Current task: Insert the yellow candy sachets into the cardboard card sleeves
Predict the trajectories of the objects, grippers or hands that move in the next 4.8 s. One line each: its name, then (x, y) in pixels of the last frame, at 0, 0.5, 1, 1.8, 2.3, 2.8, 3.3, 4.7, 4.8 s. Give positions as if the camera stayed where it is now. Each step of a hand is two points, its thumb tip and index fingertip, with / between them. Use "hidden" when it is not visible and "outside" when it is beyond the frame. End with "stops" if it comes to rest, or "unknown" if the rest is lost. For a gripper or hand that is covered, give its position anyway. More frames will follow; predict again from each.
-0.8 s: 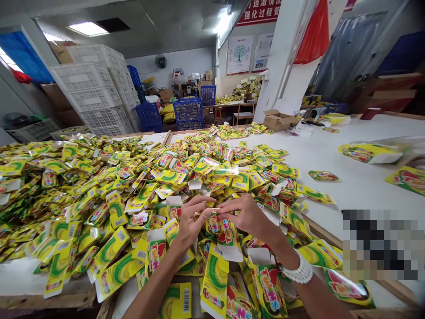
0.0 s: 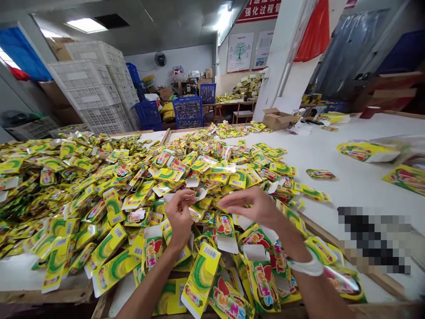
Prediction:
yellow-green Twins card sleeve: hidden (197, 207) (212, 200) (214, 205) (216, 208) (217, 211) (219, 215) (216, 220) (216, 220)
left hand: (187, 201)/(194, 195) (183, 198)/(188, 193) (209, 201)/(204, 190) (211, 203)/(212, 198) (213, 204)/(210, 194) (213, 204)/(211, 191) (215, 204)/(215, 200) (212, 205)/(216, 205) (212, 205)/(216, 206)
right hand: (229, 209)/(222, 206) (206, 208)/(197, 205) (216, 194)/(217, 189) (217, 197)/(216, 193) (222, 187)/(219, 188) (217, 196)/(216, 192) (219, 202)/(218, 198) (215, 209)/(213, 206) (215, 209)/(213, 207)

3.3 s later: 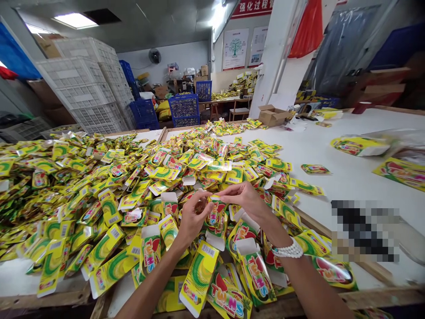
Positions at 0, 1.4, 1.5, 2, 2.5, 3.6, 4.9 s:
yellow-green Twins card sleeve: (216, 212) (213, 217) (213, 216) (213, 218) (208, 223) (209, 221) hidden
left hand: (211, 201)/(212, 197) (209, 202)/(213, 202) (209, 202)/(213, 203) (210, 206)/(215, 204) (203, 216)/(212, 212) (203, 217)/(206, 212) (195, 195)/(192, 192)
right hand: (216, 199)/(215, 195) (211, 206)/(210, 203) (211, 206)/(210, 204) (214, 208)/(211, 208) (214, 219)/(202, 218) (213, 216)/(206, 210) (207, 206)/(201, 199)

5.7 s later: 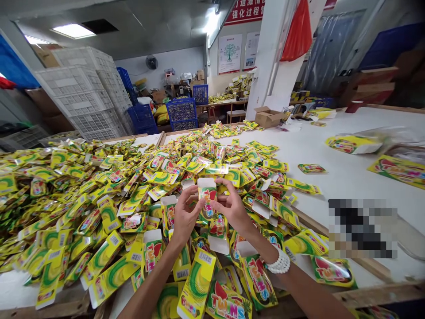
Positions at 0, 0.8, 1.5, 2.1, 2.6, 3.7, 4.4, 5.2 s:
yellow-green Twins card sleeve: (207, 198) (208, 204) (212, 210) (211, 214) (212, 217) (210, 216) stops
left hand: (204, 197)/(198, 188) (206, 203)/(205, 195) (208, 207)/(207, 194) (209, 204)/(207, 200) (207, 203)/(207, 197) (205, 201)/(205, 205) (210, 204)/(210, 199) (207, 203)/(210, 202)
right hand: (208, 199)/(212, 183) (207, 203)/(209, 195) (213, 194)/(216, 198) (211, 199)/(211, 198) (210, 199)/(211, 199) (209, 211)/(208, 202) (211, 207)/(212, 197) (213, 207)/(210, 201)

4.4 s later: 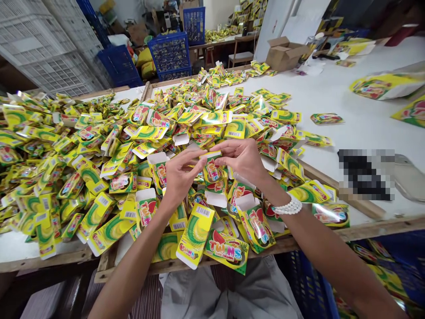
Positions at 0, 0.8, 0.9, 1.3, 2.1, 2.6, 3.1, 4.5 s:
yellow-green Twins card sleeve: (160, 171) (160, 171) (160, 171) (160, 171) (160, 171) (160, 171) hidden (208, 159)
left hand: (208, 159)/(208, 153) (205, 157)/(208, 156) (205, 158)/(207, 155) (211, 164)/(214, 160) (212, 166)/(215, 164) (215, 169)/(216, 153) (165, 154)/(165, 153) (205, 158)/(196, 149)
right hand: (210, 161)/(210, 152) (212, 162)/(208, 156) (211, 163)/(208, 156) (218, 162)/(211, 153) (218, 161)/(209, 155) (217, 158)/(214, 147) unknown

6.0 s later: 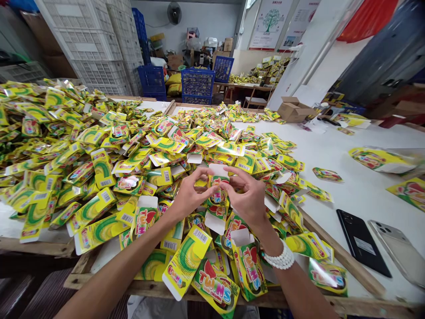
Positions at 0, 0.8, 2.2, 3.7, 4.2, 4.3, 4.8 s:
yellow-green Twins card sleeve: (218, 186) (214, 183) (213, 190) (120, 27) hidden hidden hidden
yellow-green Twins card sleeve: hidden hidden hidden hidden (223, 185) (226, 184) (214, 179)
left hand: (217, 185)/(214, 178) (215, 197)/(218, 173) (212, 201)/(217, 169) (187, 172)/(192, 163) (199, 179)/(206, 174) (209, 180)/(213, 173) (219, 184)/(207, 160)
right hand: (220, 182)/(221, 170) (222, 179)/(224, 173) (218, 182)/(217, 184) (328, 161)/(296, 165) (236, 181)/(228, 174) (238, 179)/(233, 172) (230, 172)/(230, 161)

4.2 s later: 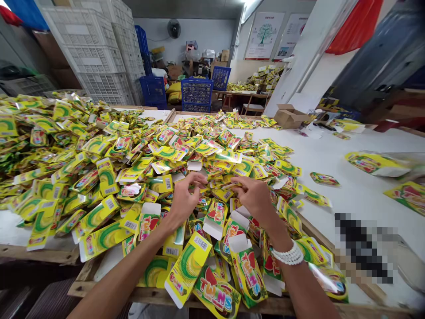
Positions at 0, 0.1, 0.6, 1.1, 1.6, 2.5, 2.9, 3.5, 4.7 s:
yellow-green Twins card sleeve: (223, 191) (225, 191) (214, 186) (216, 188) (218, 190) (220, 201) (221, 204) (215, 227) (221, 197)
left hand: (200, 186)/(206, 181) (209, 188)/(213, 181) (219, 192)/(207, 168) (221, 194)/(209, 173) (221, 193)/(215, 180) (225, 203)/(218, 184) (225, 204)/(221, 184) (220, 195)/(217, 200) (221, 196)/(220, 182)
right hand: (235, 188)/(228, 182) (237, 186)/(232, 179) (229, 180)/(229, 169) (223, 186)/(223, 175) (224, 187)/(223, 176) (224, 184)/(225, 183) (225, 187)/(225, 186) (218, 195)/(213, 196) (232, 178)/(233, 181)

